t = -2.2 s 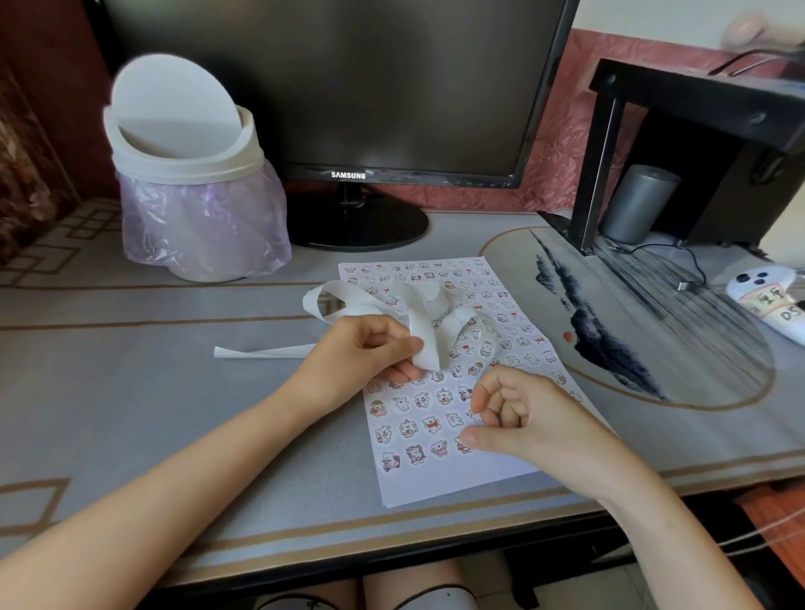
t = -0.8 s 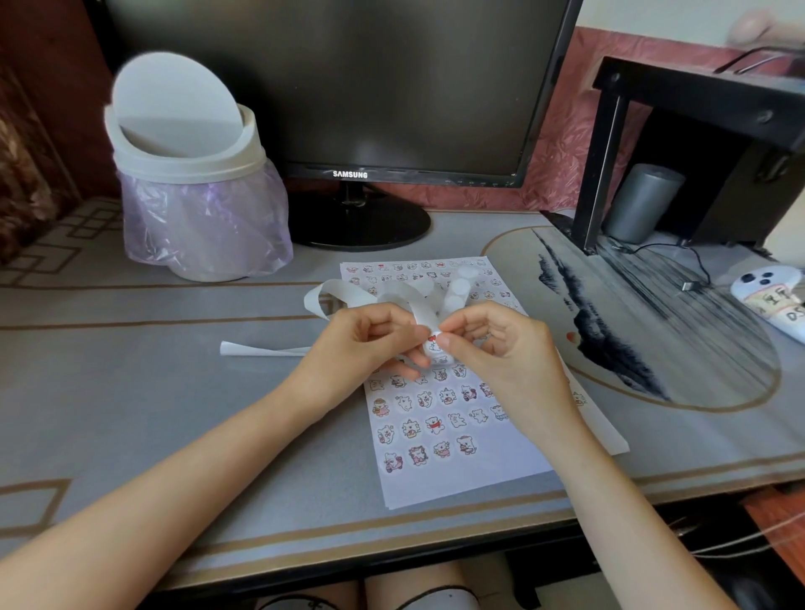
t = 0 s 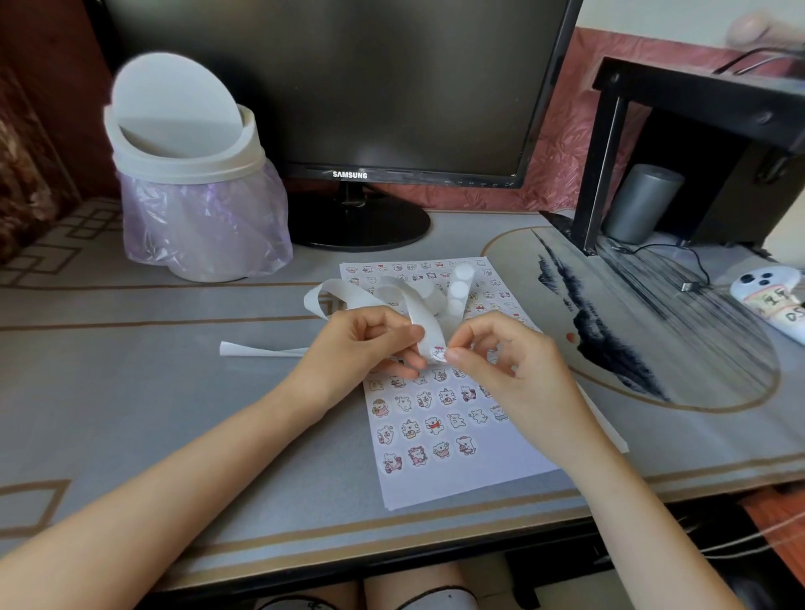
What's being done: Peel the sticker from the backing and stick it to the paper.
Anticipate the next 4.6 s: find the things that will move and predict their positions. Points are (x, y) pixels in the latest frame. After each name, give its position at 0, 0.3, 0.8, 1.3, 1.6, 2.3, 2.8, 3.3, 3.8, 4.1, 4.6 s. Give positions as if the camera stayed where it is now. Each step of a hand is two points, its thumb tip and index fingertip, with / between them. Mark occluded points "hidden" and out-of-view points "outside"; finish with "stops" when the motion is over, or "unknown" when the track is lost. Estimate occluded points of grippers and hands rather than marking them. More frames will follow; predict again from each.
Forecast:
long white sticker backing strip: (425, 325) (430, 337) (431, 338) (432, 339) (431, 339) (432, 340) (432, 339) (432, 334) (422, 315) stops
cartoon sticker with red heart: (439, 353) (476, 410) (492, 438) stops
left hand: (419, 333)/(422, 344) (425, 344)/(427, 357) (426, 347)/(426, 357) (426, 348)/(427, 356) (426, 349)/(426, 357) (427, 349)/(427, 360) (428, 349)/(427, 360) (426, 342)/(426, 354) (416, 317)/(419, 332) (427, 336)/(429, 345) (427, 336)/(431, 349)
right hand: (443, 355)/(448, 354) (468, 403)/(477, 401) (479, 432)/(489, 427) (477, 435)/(486, 430) (476, 435)/(489, 430) (477, 436)/(490, 429) (477, 429)/(496, 413) (482, 422)/(491, 410) (437, 354)/(442, 339) (441, 346)/(441, 333) (440, 344)/(439, 336)

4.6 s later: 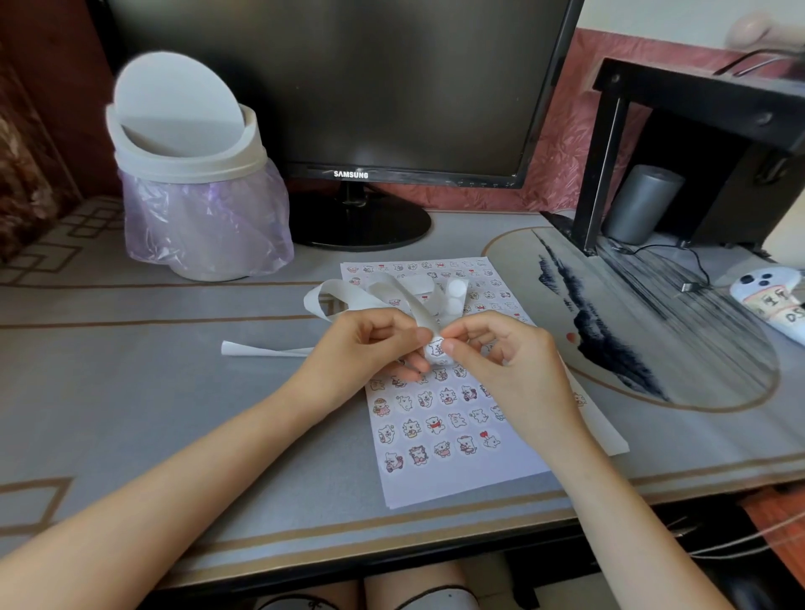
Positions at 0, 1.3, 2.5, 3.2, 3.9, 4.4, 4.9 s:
long white sticker backing strip: (424, 318) (432, 337) (434, 340) (433, 340) (431, 333) (428, 319) (426, 317)
round cartoon sticker: (436, 350) (510, 422) (512, 436) stops
left hand: (428, 336)/(431, 349) (427, 346)/(426, 363) (428, 347)/(430, 363) (428, 349)/(430, 363) (426, 337)/(426, 356) (419, 311)/(426, 339) (429, 340)/(432, 349)
right hand: (441, 344)/(439, 335) (502, 415)/(508, 410) (501, 431)/(510, 429) (498, 423)/(514, 412) (502, 402)/(509, 398) (438, 347)/(448, 331) (440, 346)/(444, 332)

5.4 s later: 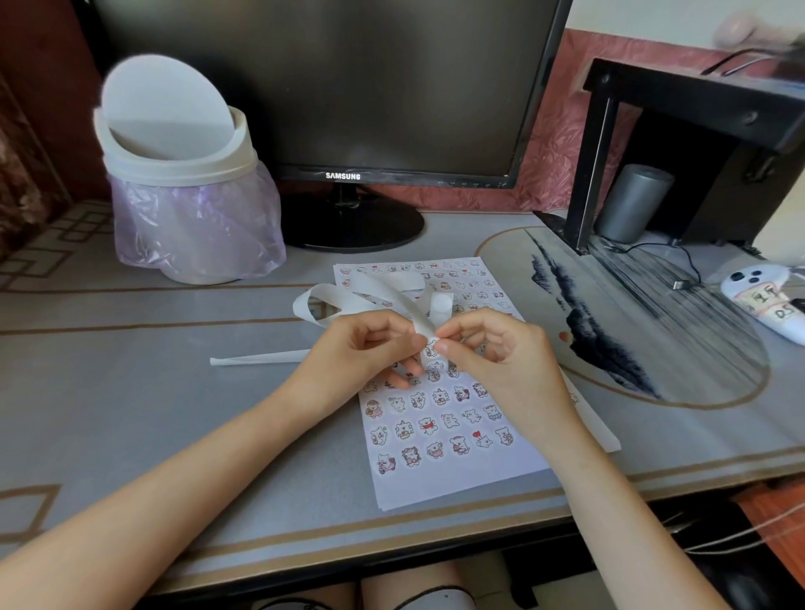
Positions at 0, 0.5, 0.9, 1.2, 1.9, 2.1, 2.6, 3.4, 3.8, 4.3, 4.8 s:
long white sticker backing strip: (419, 321) (424, 327) (426, 335) (426, 337) (426, 338) (427, 338) (426, 339) (426, 339) (426, 337) (419, 325) (422, 317)
round cartoon sticker: (431, 351) (431, 357) (473, 384) (525, 418) (528, 430) stops
left hand: (423, 342)/(429, 351) (421, 342)/(424, 354) (419, 345)/(419, 359) (419, 348)/(420, 361) (419, 348)/(421, 362) (420, 349)/(422, 360) (421, 350)/(420, 361) (420, 350)/(421, 362) (420, 348)/(420, 362) (412, 328)/(415, 340) (427, 342)/(429, 353)
right hand: (433, 347)/(435, 337) (433, 354)/(435, 351) (472, 383)/(479, 382) (514, 406)/(520, 407) (514, 424)/(523, 424) (513, 423)/(524, 425) (512, 424)/(523, 426) (516, 417)/(528, 407) (523, 428)/(526, 412) (441, 361)/(448, 347) (432, 348)/(434, 337)

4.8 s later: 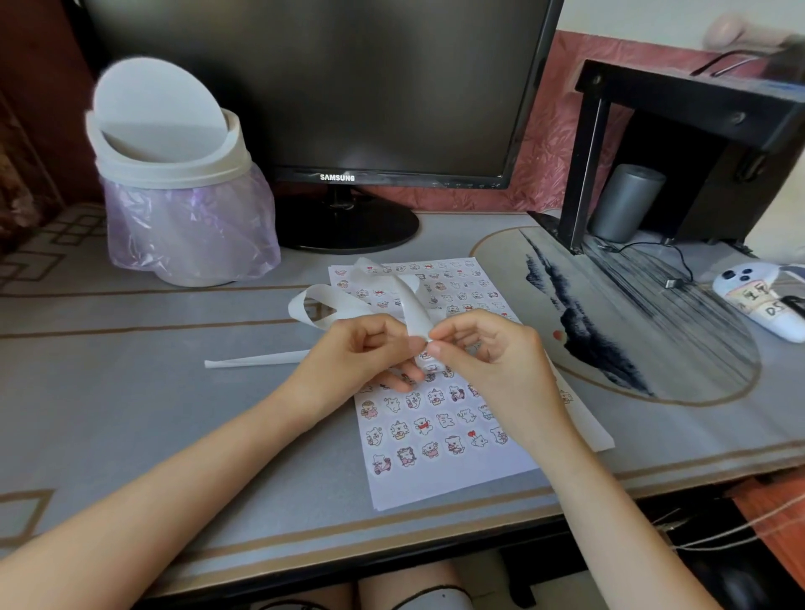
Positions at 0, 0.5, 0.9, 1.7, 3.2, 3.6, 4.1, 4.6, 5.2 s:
long white sticker backing strip: (416, 317) (414, 327) (421, 325) (425, 342) (425, 344) (425, 346) (425, 346) (421, 337) (419, 317)
round cartoon sticker: (428, 355) (427, 354) (425, 360) (539, 413) (540, 426) stops
left hand: (421, 342)/(423, 353) (423, 350)/(426, 353) (417, 343)/(422, 357) (420, 352)/(423, 368) (420, 352)/(423, 368) (421, 355)/(424, 370) (422, 355)/(424, 371) (416, 341)/(414, 361) (416, 334)/(423, 350)
right hand: (427, 348)/(428, 337) (426, 348)/(429, 340) (427, 357)/(431, 357) (525, 406)/(534, 405) (525, 423)/(537, 420) (535, 417)/(541, 403) (532, 418)/(537, 403) (511, 371)/(516, 366) (429, 351)/(433, 342)

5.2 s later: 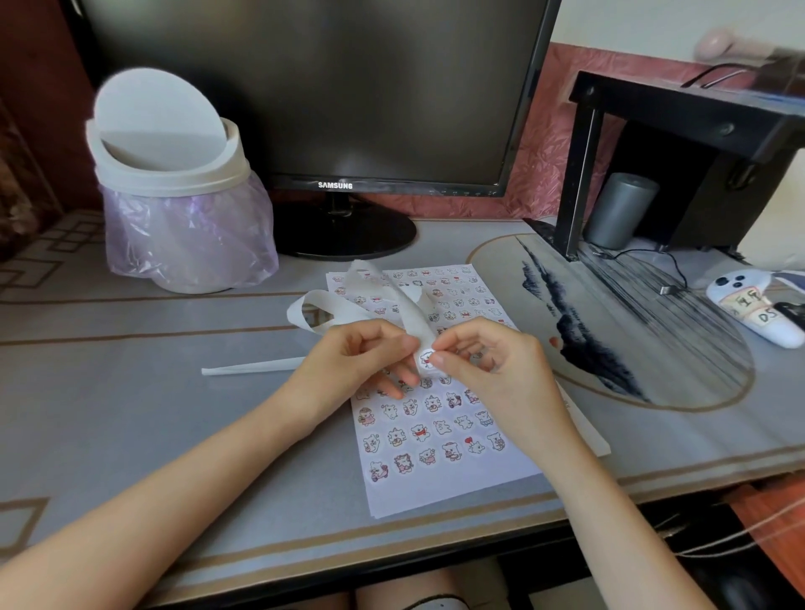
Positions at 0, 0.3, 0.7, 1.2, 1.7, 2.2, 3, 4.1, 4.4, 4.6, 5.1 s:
long white sticker backing strip: (416, 325) (415, 334) (420, 336) (425, 350) (426, 356) (426, 357) (426, 358) (425, 358) (425, 357) (425, 356) (421, 340)
round cartoon sticker: (428, 360) (428, 363) (427, 368) (489, 386) (560, 421) (559, 426) stops
left hand: (414, 342)/(420, 357) (420, 355)/(423, 362) (419, 355)/(421, 364) (419, 358)/(418, 370) (420, 364)/(419, 375) (420, 366)/(421, 375) (421, 367)/(419, 376) (420, 367)/(420, 377) (419, 368)/(419, 378) (418, 365)/(418, 376) (415, 345)/(417, 356)
right hand: (426, 359)/(430, 349) (428, 361)/(432, 352) (429, 366)/(432, 364) (487, 387)/(493, 383) (551, 416)/(555, 413) (549, 424)/(555, 420) (545, 426)/(551, 420) (550, 427)/(557, 412) (552, 432)/(557, 410) (553, 414)/(557, 405) (458, 356)/(460, 350)

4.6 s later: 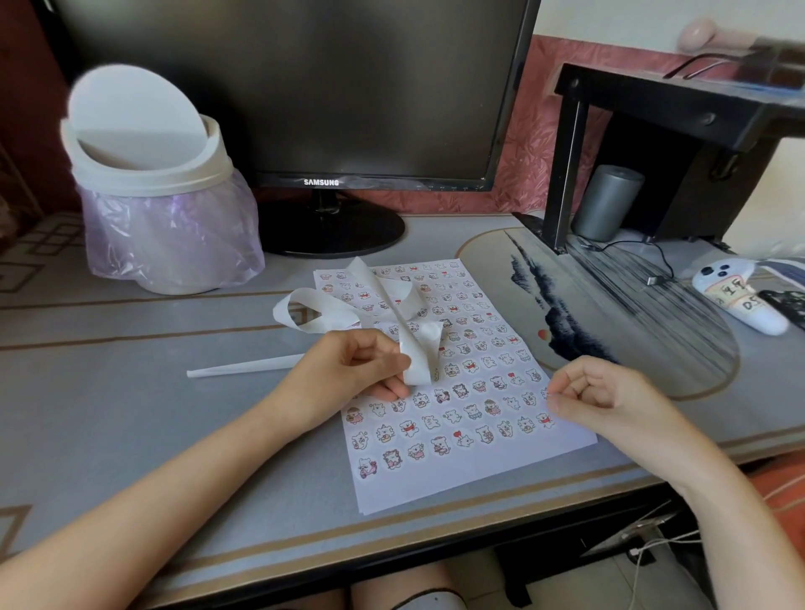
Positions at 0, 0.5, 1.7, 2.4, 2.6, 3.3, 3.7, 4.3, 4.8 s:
long white sticker backing strip: (413, 351) (408, 335) (410, 330) (411, 334) (411, 336) (414, 345) (416, 352) stops
round cartoon sticker: hidden hidden (423, 362) (424, 366) (424, 366) (466, 371) (557, 399) (566, 411) (566, 414)
left hand: (406, 361)/(407, 371) (402, 341)/(405, 351) (410, 354)/(415, 359) (414, 358)/(417, 362) (413, 357)/(417, 361) (408, 354)/(411, 369) (413, 361)/(414, 375) stops
right hand: (542, 406)/(545, 397) (446, 351)/(447, 345) (421, 357)/(426, 349) (422, 360)/(426, 354) (421, 361)/(426, 353) (464, 372)/(471, 368) (548, 393)/(555, 396) (554, 402)/(562, 404) (552, 407)/(560, 405)

